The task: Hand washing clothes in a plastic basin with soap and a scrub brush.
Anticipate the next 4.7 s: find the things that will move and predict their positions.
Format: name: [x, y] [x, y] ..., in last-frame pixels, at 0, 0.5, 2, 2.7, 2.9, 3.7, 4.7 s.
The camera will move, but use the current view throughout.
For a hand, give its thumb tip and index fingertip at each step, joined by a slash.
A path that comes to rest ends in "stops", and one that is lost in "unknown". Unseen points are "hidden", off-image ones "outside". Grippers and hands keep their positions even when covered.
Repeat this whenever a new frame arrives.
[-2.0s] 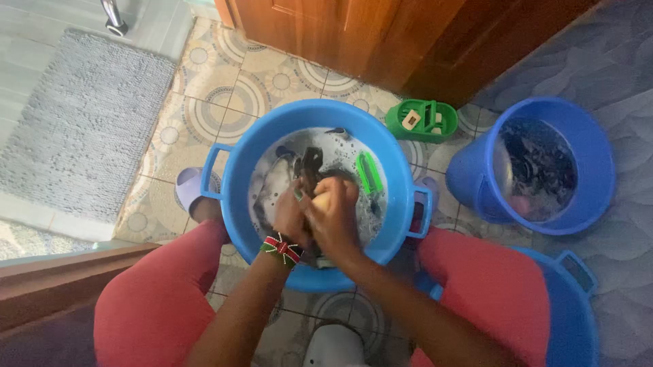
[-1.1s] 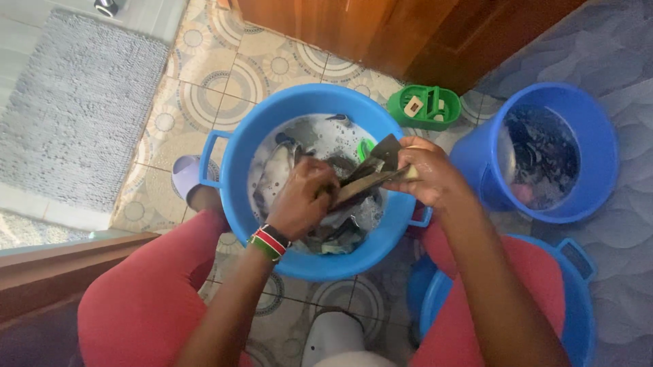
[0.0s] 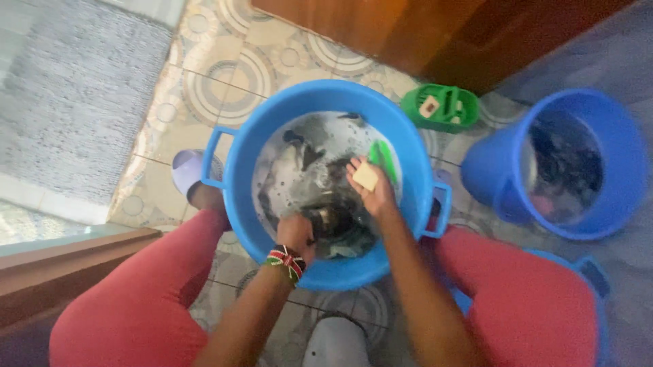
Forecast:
pale yellow soap bar: [365, 176] [350, 177] [307, 233] [314, 227] [393, 137] [318, 226] [379, 145]
dark olive patterned garment: [329, 219] [320, 204] [336, 183] [337, 173] [352, 167] [338, 187] [362, 204]
left hand: [307, 245]/[305, 242] [305, 218]/[305, 211] [337, 211]/[328, 182] [312, 189]/[325, 176] [341, 171]/[371, 157] [324, 190]/[332, 181] [352, 213]/[370, 180]
right hand: [370, 162]/[359, 154] [367, 166]/[354, 168] [283, 234]/[302, 211] [301, 219]/[306, 173] [365, 140]/[375, 116] [303, 249]/[310, 213] [368, 135]/[380, 126]

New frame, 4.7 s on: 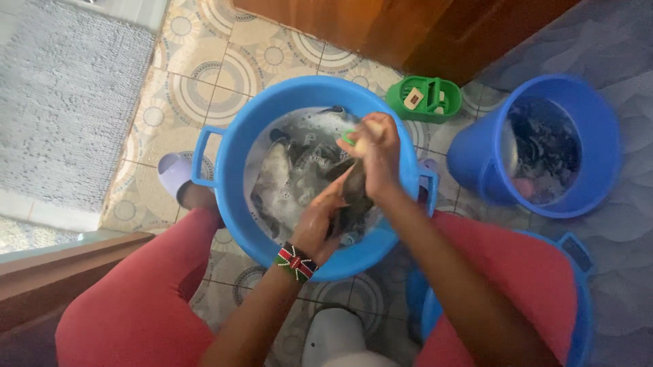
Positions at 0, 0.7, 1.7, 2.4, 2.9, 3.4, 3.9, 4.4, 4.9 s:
pale yellow soap bar: [367, 137] [347, 174] [320, 206] [338, 208] [349, 186] [352, 185] [363, 196] [306, 231] [313, 232]
dark olive patterned garment: [354, 194] [305, 195] [326, 181] [337, 192] [335, 219] [338, 249] [340, 210] [322, 183] [336, 209]
left hand: [344, 202]/[360, 170] [256, 179]/[271, 184] [334, 224]/[333, 203] [336, 212]/[337, 207] [311, 195]/[323, 195] [332, 201]/[335, 195] [383, 216]/[378, 227] [322, 173]/[348, 180] [387, 222]/[377, 219]
right hand: [357, 128]/[368, 119] [360, 162]/[345, 157] [306, 210]/[314, 172] [326, 206]/[328, 200] [333, 203]/[336, 188] [334, 186]/[334, 195] [366, 179]/[353, 177] [291, 246]/[299, 216] [356, 175]/[358, 172]

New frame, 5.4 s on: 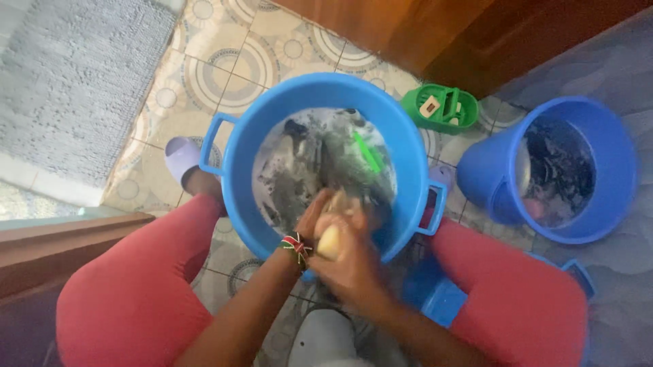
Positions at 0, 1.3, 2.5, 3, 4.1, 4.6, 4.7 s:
pale yellow soap bar: [329, 242] [319, 236] [344, 205] [435, 176] [401, 174] [389, 183] [386, 184]
dark olive patterned garment: [347, 207] [326, 190] [349, 188] [355, 201] [347, 223] stops
left hand: [339, 206]/[337, 206] [326, 199]/[325, 194] [370, 207]/[373, 197] [359, 200]/[368, 186] [341, 172]/[338, 168] [356, 175]/[346, 172] [356, 181]/[347, 178]
right hand: [320, 252]/[329, 217] [306, 242]/[312, 218] [329, 209]/[348, 188] [423, 144]/[418, 150] [380, 187]/[375, 174] [370, 181]/[374, 167] [372, 178]/[377, 169]

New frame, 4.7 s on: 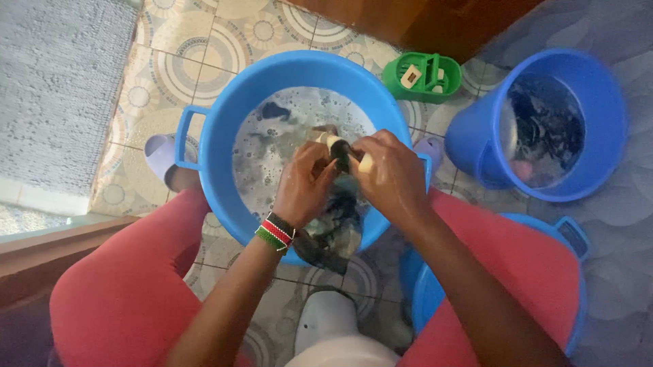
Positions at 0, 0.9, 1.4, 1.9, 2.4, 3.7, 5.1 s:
pale yellow soap bar: [365, 163] [380, 176] [381, 182] [410, 160] [387, 168] [341, 143] [365, 151]
dark olive patterned garment: [334, 209] [340, 205] [343, 203] [341, 184] [322, 179] [312, 192] [325, 193]
left hand: [336, 163]/[327, 161] [324, 165]/[322, 146] [326, 165]/[326, 148] [324, 142]/[327, 157] [307, 145]/[315, 128] [264, 160]/[281, 164] [356, 193]/[348, 179]
right hand: [350, 159]/[355, 149] [354, 164]/[352, 164] [364, 163]/[354, 152] [394, 171]/[390, 173] [358, 150]/[355, 147] [352, 115]/[328, 121] [344, 163]/[348, 146]

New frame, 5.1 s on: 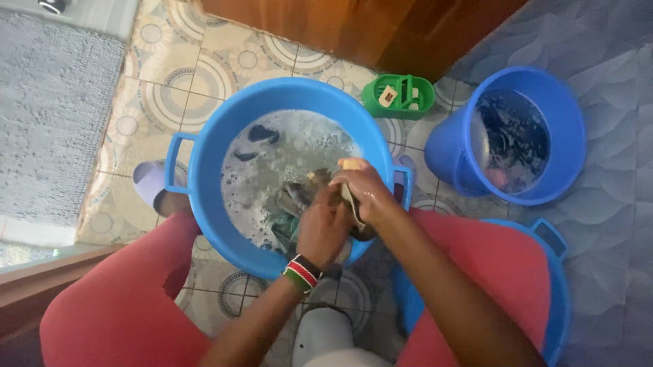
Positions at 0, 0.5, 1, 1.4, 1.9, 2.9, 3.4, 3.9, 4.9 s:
pale yellow soap bar: [352, 164] [384, 160] [300, 214] [318, 209] [311, 215] [341, 167] [348, 157] [337, 174] [314, 196]
dark olive patterned garment: [316, 206] [340, 201] [306, 176] [308, 184] [302, 184] [312, 212] [326, 214] [324, 218] [300, 212]
left hand: [345, 205]/[337, 191] [311, 178]/[337, 173] [300, 177]/[323, 182] [312, 196]/[314, 181] [320, 203]/[310, 177] [326, 194]/[335, 187] [313, 179]/[334, 180] [329, 217]/[313, 191] [306, 188]/[326, 195]
right hand: [332, 176]/[336, 160] [371, 174]/[357, 157] [289, 216]/[304, 182] [311, 210]/[329, 179] [303, 219]/[321, 178] [331, 171]/[334, 151] [331, 170]/[338, 140] [327, 177]/[325, 162] [304, 198]/[306, 164]

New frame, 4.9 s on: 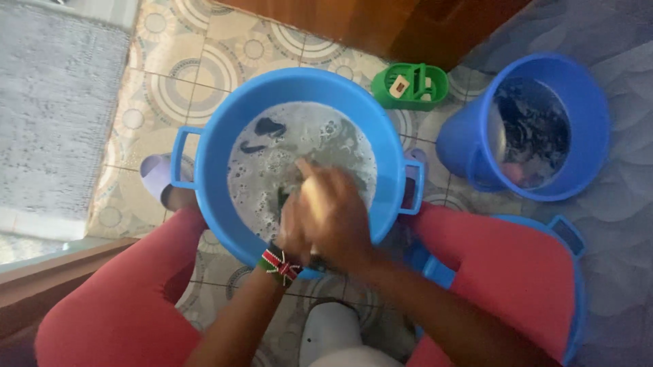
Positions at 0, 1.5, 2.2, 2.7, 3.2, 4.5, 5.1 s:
pale yellow soap bar: [315, 197] [339, 141] [321, 240] [328, 212] hidden [347, 173] [443, 59]
dark olive patterned garment: [301, 212] [314, 214] [319, 217] [307, 207] [340, 211] [337, 225] [356, 132]
left hand: [308, 186]/[329, 193] [296, 214]/[304, 220] [345, 208]/[347, 196] [336, 213]/[332, 197] [354, 217]/[351, 198] [366, 257]/[371, 258] [329, 196]/[338, 166]
right hand: [306, 198]/[307, 162] [352, 132]/[334, 127] [304, 232]/[307, 216] [316, 211]/[325, 186] [355, 165]/[350, 169] [350, 185]/[341, 180] [421, 79]/[413, 70]

